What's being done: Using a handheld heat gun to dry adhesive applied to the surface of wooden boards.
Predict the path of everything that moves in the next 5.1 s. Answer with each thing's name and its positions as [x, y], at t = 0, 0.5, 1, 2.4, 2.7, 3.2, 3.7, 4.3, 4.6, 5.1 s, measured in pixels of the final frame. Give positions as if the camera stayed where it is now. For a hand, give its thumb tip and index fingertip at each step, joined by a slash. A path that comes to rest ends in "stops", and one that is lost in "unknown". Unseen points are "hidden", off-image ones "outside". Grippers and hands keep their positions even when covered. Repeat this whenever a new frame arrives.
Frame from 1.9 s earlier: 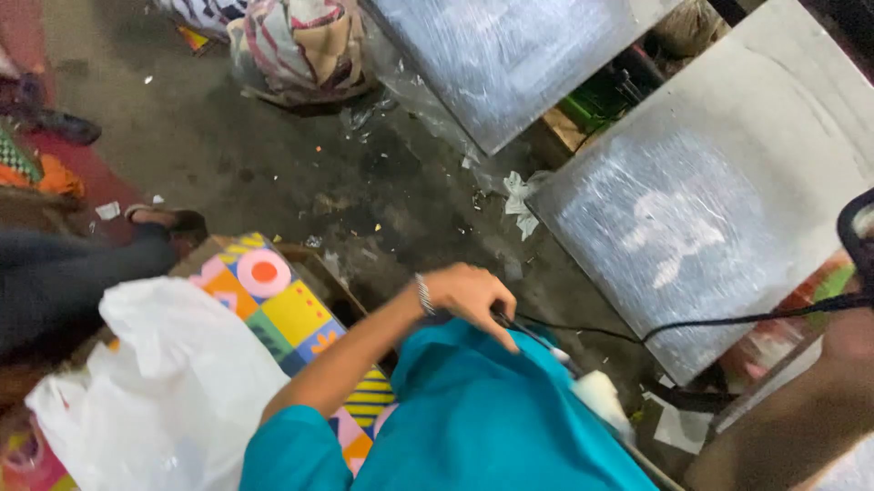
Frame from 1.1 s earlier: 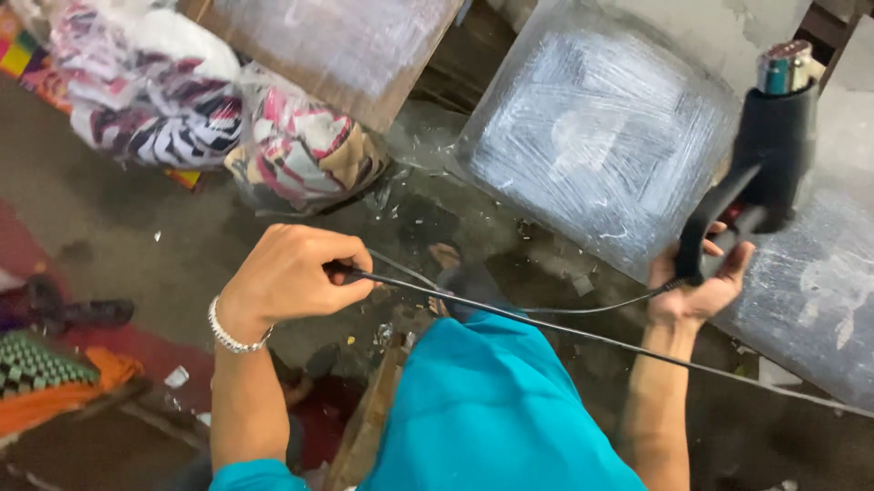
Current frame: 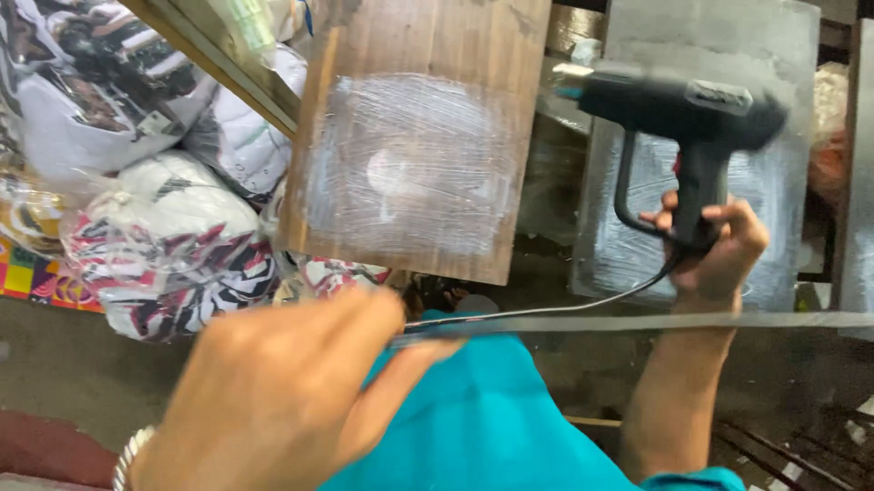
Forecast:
black heat gun: [690, 130] [544, 73] [515, 79] [465, 58] [444, 53] [440, 56] [359, 41] [331, 32] [328, 36] [336, 48]
black power cord: [417, 334] [409, 231] [569, 440] [558, 443] [561, 444] [563, 442] [568, 432] [421, 386] [428, 387] [439, 389]
left hand: [451, 348]/[368, 362] [447, 268]/[391, 244] [558, 444]/[584, 443] [528, 464]/[544, 453] [523, 468]/[541, 459] [533, 454]/[536, 442] [530, 450]/[535, 438] [524, 462]/[531, 448] [530, 459]/[538, 444] [537, 458]/[552, 441]
right hand: [713, 209]/[677, 187] [553, 142]/[565, 70] [531, 152]/[543, 86] [485, 116]/[483, 54] [471, 111]/[474, 48] [471, 117]/[467, 55] [390, 95]/[387, 29] [378, 105]/[363, 27] [378, 104]/[361, 30] [393, 108]/[370, 31]

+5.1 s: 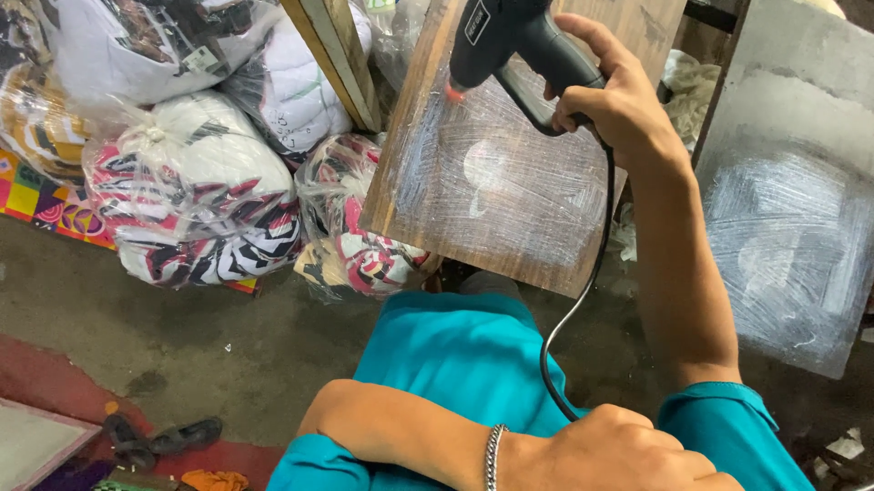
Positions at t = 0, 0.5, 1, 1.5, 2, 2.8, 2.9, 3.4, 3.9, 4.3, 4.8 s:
black heat gun: [516, 34] [550, 41] [514, 42] [624, 61] [589, 70] [601, 65] [611, 56] [646, 68] [658, 70] [675, 74] [551, 62]
black power cord: [571, 416] [579, 418] [578, 418] [629, 363] [559, 369] [568, 379] [571, 380] [580, 388] [594, 392] [595, 395] [591, 398]
left hand: outside outside outside [616, 365]/[620, 362] [552, 371]/[558, 374] [560, 383]/[566, 383] [565, 387]/[571, 385] [575, 394]/[580, 390] [588, 397]/[591, 395] [590, 401]/[591, 399] [586, 405]/[588, 399]
right hand: [566, 112]/[555, 21] [591, 121]/[583, 28] [552, 119]/[550, 29] [648, 159]/[657, 71] [616, 163]/[624, 73] [620, 148]/[627, 71] [627, 141]/[642, 57] [656, 146]/[676, 73] [658, 142]/[687, 77] [672, 149]/[702, 85] [572, 138]/[583, 61]

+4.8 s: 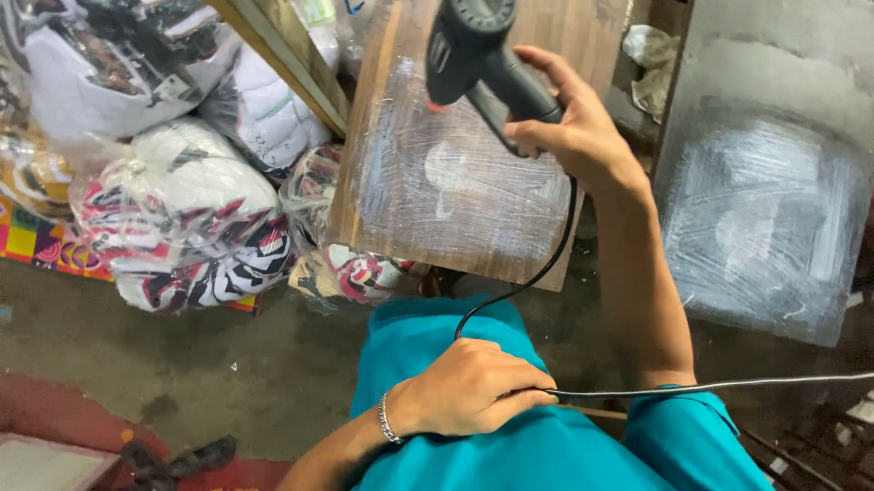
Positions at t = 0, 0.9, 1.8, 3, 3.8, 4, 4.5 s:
black heat gun: [481, 57] [445, 105] [498, 96] [557, 94] [617, 117] [641, 114] [650, 123]
black power cord: [556, 393] [555, 402] [559, 406] [554, 400] [562, 406] [564, 409] [577, 408]
left hand: [549, 401]/[554, 394] [547, 410]/[556, 398] [550, 416]/[558, 405] [547, 409]/[550, 402] [555, 414]/[557, 406] [558, 417]/[559, 411] [570, 413]/[572, 407]
right hand: [511, 132]/[515, 53] [514, 175]/[484, 100] [546, 175]/[529, 95] [586, 168]/[590, 95] [639, 199]/[645, 127] [651, 198]/[668, 122] [667, 215]/[674, 133]

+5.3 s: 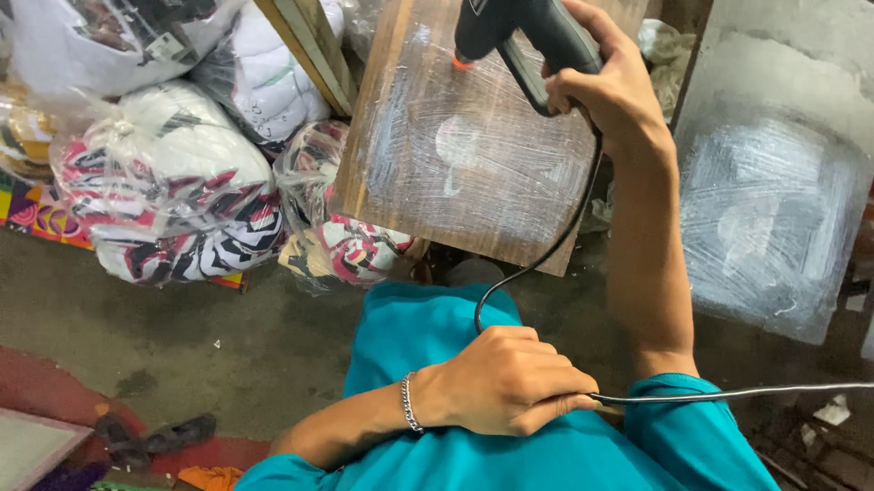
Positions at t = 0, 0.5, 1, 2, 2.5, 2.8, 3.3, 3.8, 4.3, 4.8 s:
black heat gun: [519, 20] [461, 12] [427, 53] [484, 84] [495, 97] [500, 109] [415, 121] [406, 171] [388, 152] [414, 142]
black power cord: [598, 398] [589, 387] [589, 390] [574, 389] [576, 390] [574, 392] [573, 393] stops
left hand: [588, 402]/[594, 391] [580, 393]/[583, 380] [581, 397]/[588, 384] [566, 396]/[564, 386] [567, 394]/[568, 383] [567, 396]/[569, 386] [567, 403]/[565, 390] stops
right hand: [558, 94]/[555, 7] [493, 59]/[477, 4] [493, 105]/[460, 34] [538, 159]/[520, 79] [542, 165]/[529, 89] [550, 182]/[536, 103] [483, 188]/[450, 115] [472, 230]/[436, 162] [452, 217]/[422, 144] [472, 207]/[443, 135]

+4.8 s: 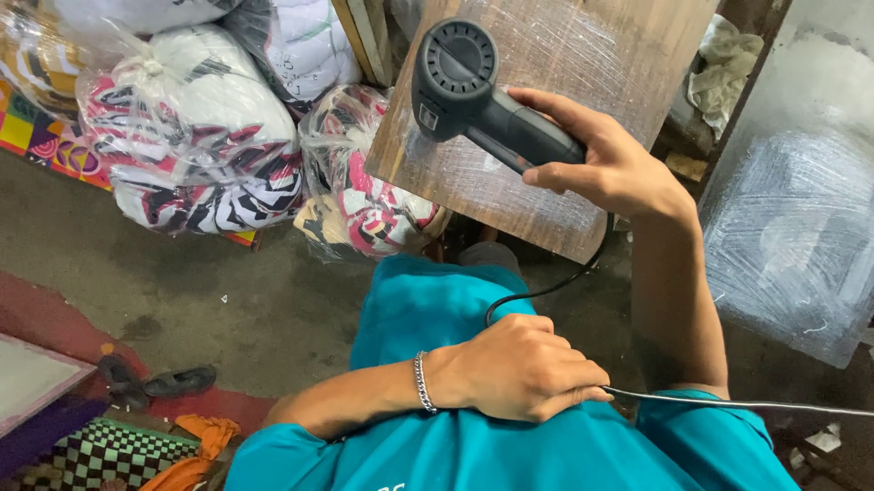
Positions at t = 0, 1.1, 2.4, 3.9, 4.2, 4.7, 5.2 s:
black heat gun: [475, 101] [510, 64] [513, 172] [548, 96] [543, 81] [583, 77] [483, 53]
right hand: [528, 178]/[506, 98] [567, 144]/[539, 55] [575, 248]/[549, 170] [584, 182]/[583, 99] [576, 163]/[579, 79] [616, 153]/[619, 82] [513, 127]/[511, 39]

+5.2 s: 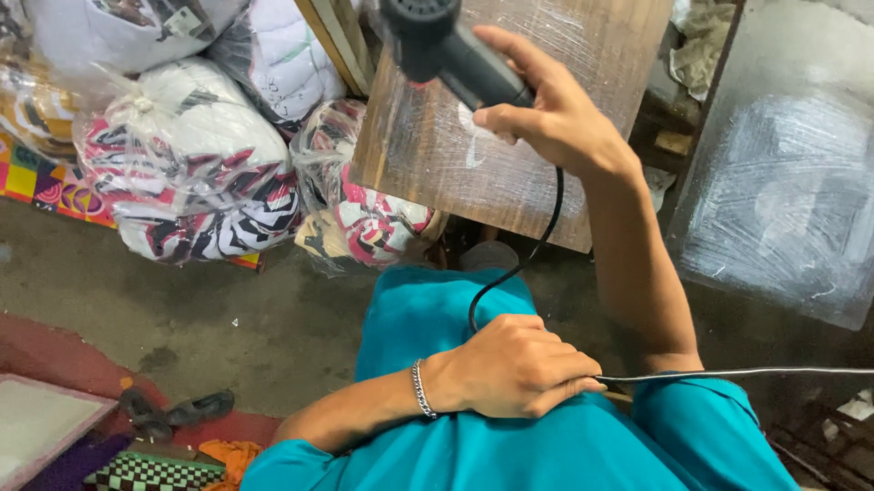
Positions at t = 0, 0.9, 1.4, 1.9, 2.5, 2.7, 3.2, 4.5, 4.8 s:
black heat gun: [444, 52] [574, 63] [618, 107] [582, 181] [567, 175] [587, 196] [583, 165] [686, 202] [685, 154]
black power cord: [602, 379] [600, 379] [611, 381] [645, 387] [689, 399] [694, 400] [705, 397] [758, 408] [752, 405]
left hand: [596, 383]/[590, 375] [592, 384]/[589, 376] [603, 381]/[601, 379] [639, 389]/[632, 388] [682, 398]/[671, 396] [687, 400]/[676, 398] [702, 398]/[686, 394] [751, 416]/[751, 403] [751, 410]/[736, 399]
right hand: [482, 121]/[470, 35] [597, 139]/[606, 65] [653, 191]/[648, 114] [655, 251]/[612, 177] [636, 244]/[597, 171] [669, 260]/[619, 187] [649, 223]/[615, 158] [752, 270]/[715, 198] [738, 230]/[720, 158]

